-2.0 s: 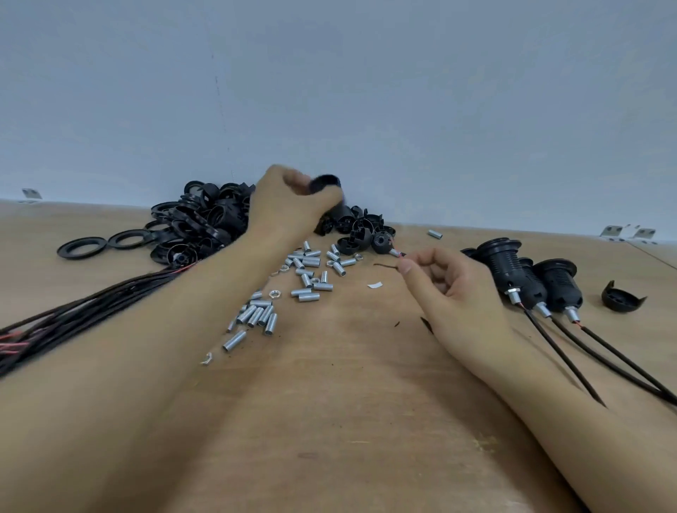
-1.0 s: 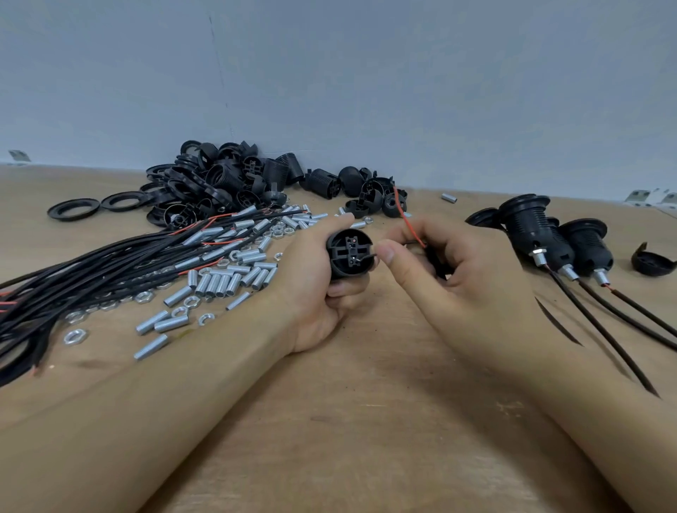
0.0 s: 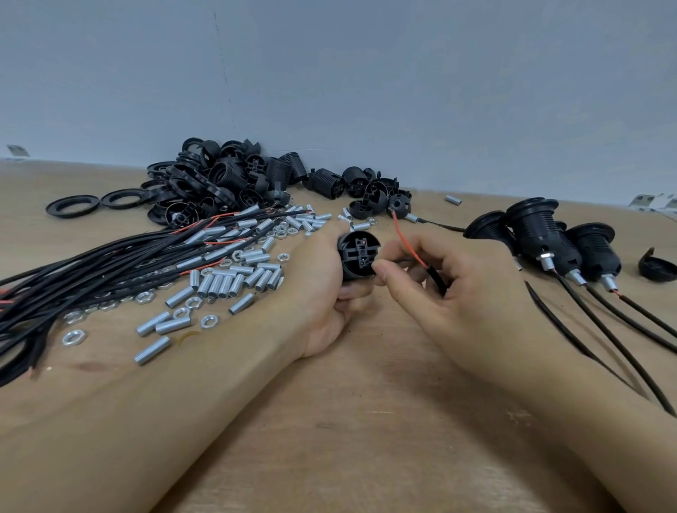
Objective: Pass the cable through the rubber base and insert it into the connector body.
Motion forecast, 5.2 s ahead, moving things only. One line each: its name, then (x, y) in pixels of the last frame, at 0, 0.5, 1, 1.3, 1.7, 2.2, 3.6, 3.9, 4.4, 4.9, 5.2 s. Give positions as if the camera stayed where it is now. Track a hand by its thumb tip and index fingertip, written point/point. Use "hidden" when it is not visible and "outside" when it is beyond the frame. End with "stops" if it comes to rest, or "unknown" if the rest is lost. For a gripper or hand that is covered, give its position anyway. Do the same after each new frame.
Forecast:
black threaded socket body: (359, 255) (357, 259) (359, 255) (358, 253) (360, 255) (361, 261) (362, 263) (359, 256) (378, 263) (371, 270) (375, 269)
black base cap with metal stem: hidden hidden (430, 309) hidden hidden hidden (427, 261) (407, 278) (406, 273) (400, 274) (404, 270)
black cable with red and black wires: (437, 279) (436, 278) (592, 353) (572, 336) (564, 328) (549, 314) (538, 375) (528, 377) (539, 377) (541, 385) (541, 385)
left hand: (353, 238)/(355, 253) (349, 231)/(359, 250) (351, 237)/(363, 247) (349, 234)/(361, 245) (348, 229)/(361, 247) (336, 223)/(353, 256) (337, 205)/(347, 249) (338, 198)/(357, 245) (367, 197)/(375, 247) (358, 202)/(372, 254) (367, 238)/(378, 252)
right hand: (382, 264)/(378, 272) (376, 265)/(377, 275) (406, 225)/(398, 189) (397, 233)/(380, 222) (389, 243)/(384, 242) (385, 253)/(384, 260) (413, 283)/(396, 254) (408, 259)/(385, 269) (404, 249)/(388, 255) (390, 290)/(382, 274) (387, 282)/(375, 261)

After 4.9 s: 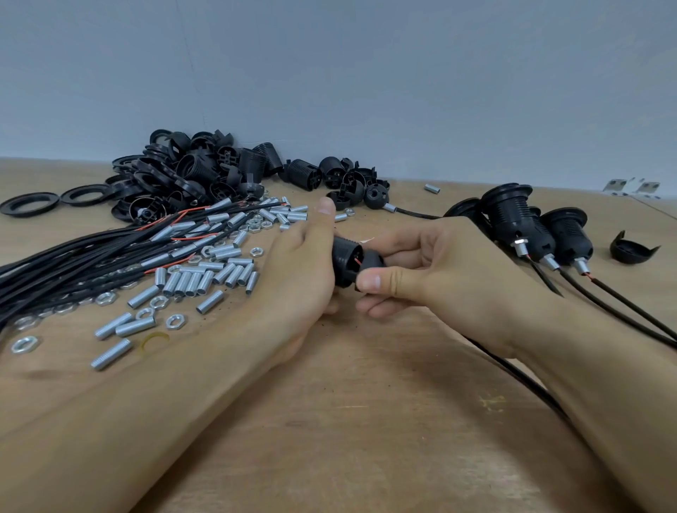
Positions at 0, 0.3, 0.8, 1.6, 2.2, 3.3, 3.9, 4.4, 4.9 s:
black threaded socket body: (345, 261) (349, 260) (333, 248) (332, 257) (342, 259) (332, 274) (352, 225) (351, 245) (377, 224)
black base cap with metal stem: (371, 264) (376, 260) (366, 249) (363, 259) (376, 264) (366, 278) (387, 235) (390, 251) (402, 238)
black cable with red and black wires: (513, 371) (513, 372) (474, 333) (418, 277) (419, 280) (408, 283) (427, 258) (435, 265) (514, 360)
black plastic ring: (88, 195) (88, 195) (88, 195) (88, 195) (88, 195) hidden (301, 214) (323, 244) (346, 212)
left hand: (328, 191)/(345, 245) (339, 229)/(351, 243) (325, 206)/(354, 231) (317, 174)/(359, 218) (273, 194)/(267, 215) (100, 209)/(74, 196) (316, 188)/(318, 174) (333, 207)/(347, 217) (308, 151)/(322, 170)
right hand: (362, 281)/(353, 265) (359, 274)/(346, 252) (348, 280)/(352, 227) (337, 285)/(340, 232) (351, 285)/(353, 266) (343, 301)/(347, 277) (361, 254)/(366, 217) (361, 269)/(368, 233) (393, 214)/(377, 225)

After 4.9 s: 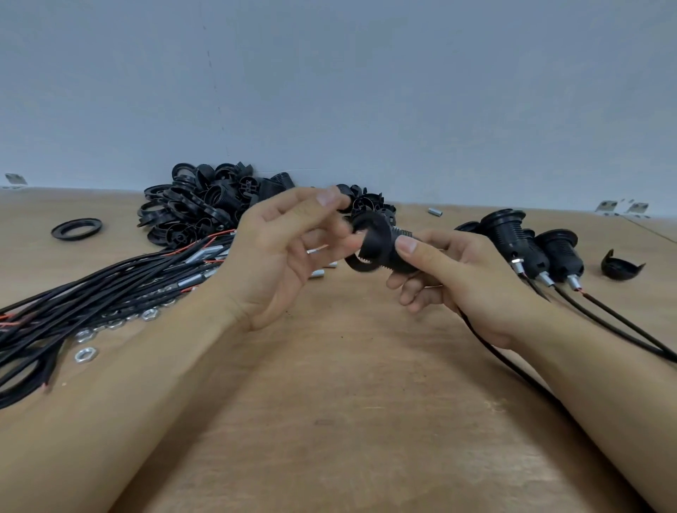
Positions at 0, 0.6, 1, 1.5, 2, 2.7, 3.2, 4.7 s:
black threaded socket body: (389, 248) (388, 242) (369, 251) (372, 256) (393, 269) (387, 266) (383, 261) (440, 253)
black base cap with metal stem: (411, 260) (418, 248) (401, 258) (407, 259) (423, 267) (419, 274) (410, 271) hidden
black cable with red and black wires: (513, 366) (517, 369) (515, 371) (449, 270) (563, 387) (536, 390) (523, 395) (556, 415)
black plastic ring: (368, 241) (327, 290) (349, 247) (350, 258) (372, 273) (363, 262) (362, 255) hidden
left hand: (333, 190)/(344, 204) (350, 305)/(353, 269) (349, 235)/(354, 217) (346, 223)/(365, 241) (371, 252)/(374, 249) (370, 281)/(366, 233) (327, 201)/(341, 211) (336, 290)/(348, 271)
right hand: (404, 240)/(388, 249) (400, 239)/(395, 239) (383, 268)/(383, 241) (381, 279)/(381, 234) (401, 292)/(401, 252) (404, 250)/(385, 272) (400, 244)/(379, 267) (418, 257)/(410, 250)

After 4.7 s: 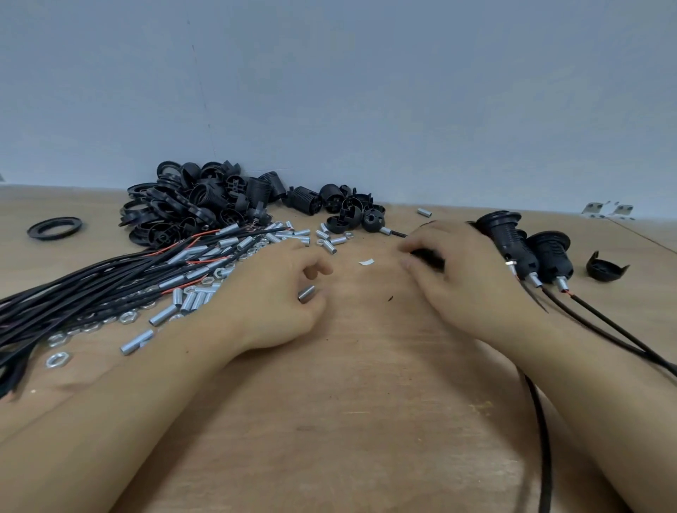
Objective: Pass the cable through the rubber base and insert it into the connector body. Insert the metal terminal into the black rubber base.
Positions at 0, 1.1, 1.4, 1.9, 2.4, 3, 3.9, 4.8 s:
black threaded socket body: (426, 254) (431, 234) stops
black cable with red and black wires: (541, 418) (540, 441) stops
threaded metal tube: hidden (366, 286) (365, 291) (376, 268) (383, 257) (389, 249) (369, 263) (365, 283)
metal hex nut: hidden hidden hidden hidden hidden hidden (356, 265) (352, 284)
left hand: (322, 291)/(334, 273) (271, 263)/(282, 264) (265, 268)/(270, 266) (359, 297)/(367, 283) (306, 227)/(311, 219) (328, 243)/(334, 237) (352, 269)/(361, 258) (347, 296)/(360, 255)
right hand: (404, 258)/(398, 251) (373, 281)/(372, 282) (370, 283)/(370, 285) (382, 263)/(380, 266) (393, 253)/(390, 253) (398, 247)/(397, 245) (379, 269)/(376, 263) (372, 284)/(368, 281)

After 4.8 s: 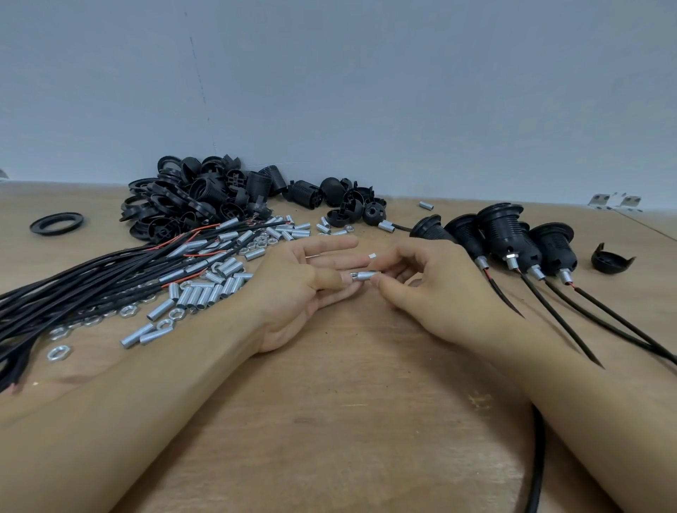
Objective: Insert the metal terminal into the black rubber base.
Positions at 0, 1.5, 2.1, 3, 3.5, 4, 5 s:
threaded metal tube: (365, 276) (366, 262) (366, 263) (365, 260) (371, 252) (371, 261) (372, 253)
metal hex nut: (352, 277) (359, 262) (358, 263) (366, 261) (367, 261) (367, 261) hidden
left hand: (347, 289)/(359, 248) (356, 254)/(362, 260) (371, 276)/(361, 257) (370, 275)/(365, 254) (362, 254)/(360, 247) (370, 265)/(368, 255) (364, 252)/(366, 235)
right hand: (372, 277)/(368, 274) (366, 265)/(357, 256) (375, 260)/(370, 268) (373, 252)/(368, 262) (373, 257)/(365, 248) (376, 248)/(370, 279) (371, 264)/(368, 254)

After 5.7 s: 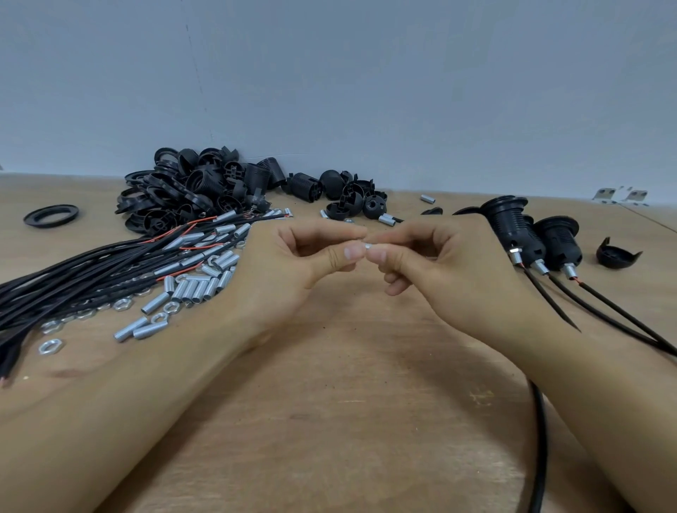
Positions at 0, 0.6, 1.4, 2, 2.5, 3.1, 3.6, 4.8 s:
threaded metal tube: (368, 246) (381, 241) (395, 238) (383, 249) (381, 253) (368, 260) (355, 251) (377, 250)
metal hex nut: hidden (372, 241) (388, 238) (378, 249) (376, 253) (364, 261) (357, 250) (376, 250)
left hand: (361, 250)/(363, 232) (354, 246)/(356, 197) (337, 241)/(353, 200) (363, 251)/(370, 216) (376, 264)/(373, 247) (372, 273)/(367, 237) (371, 268)/(358, 222) (318, 247)/(317, 236)
right hand: (370, 245)/(365, 248) (390, 221)/(379, 254) (404, 210)/(394, 249) (389, 218)/(382, 259) (382, 223)/(383, 275) (371, 233)/(375, 280) (365, 242)/(366, 271) (381, 237)/(391, 270)

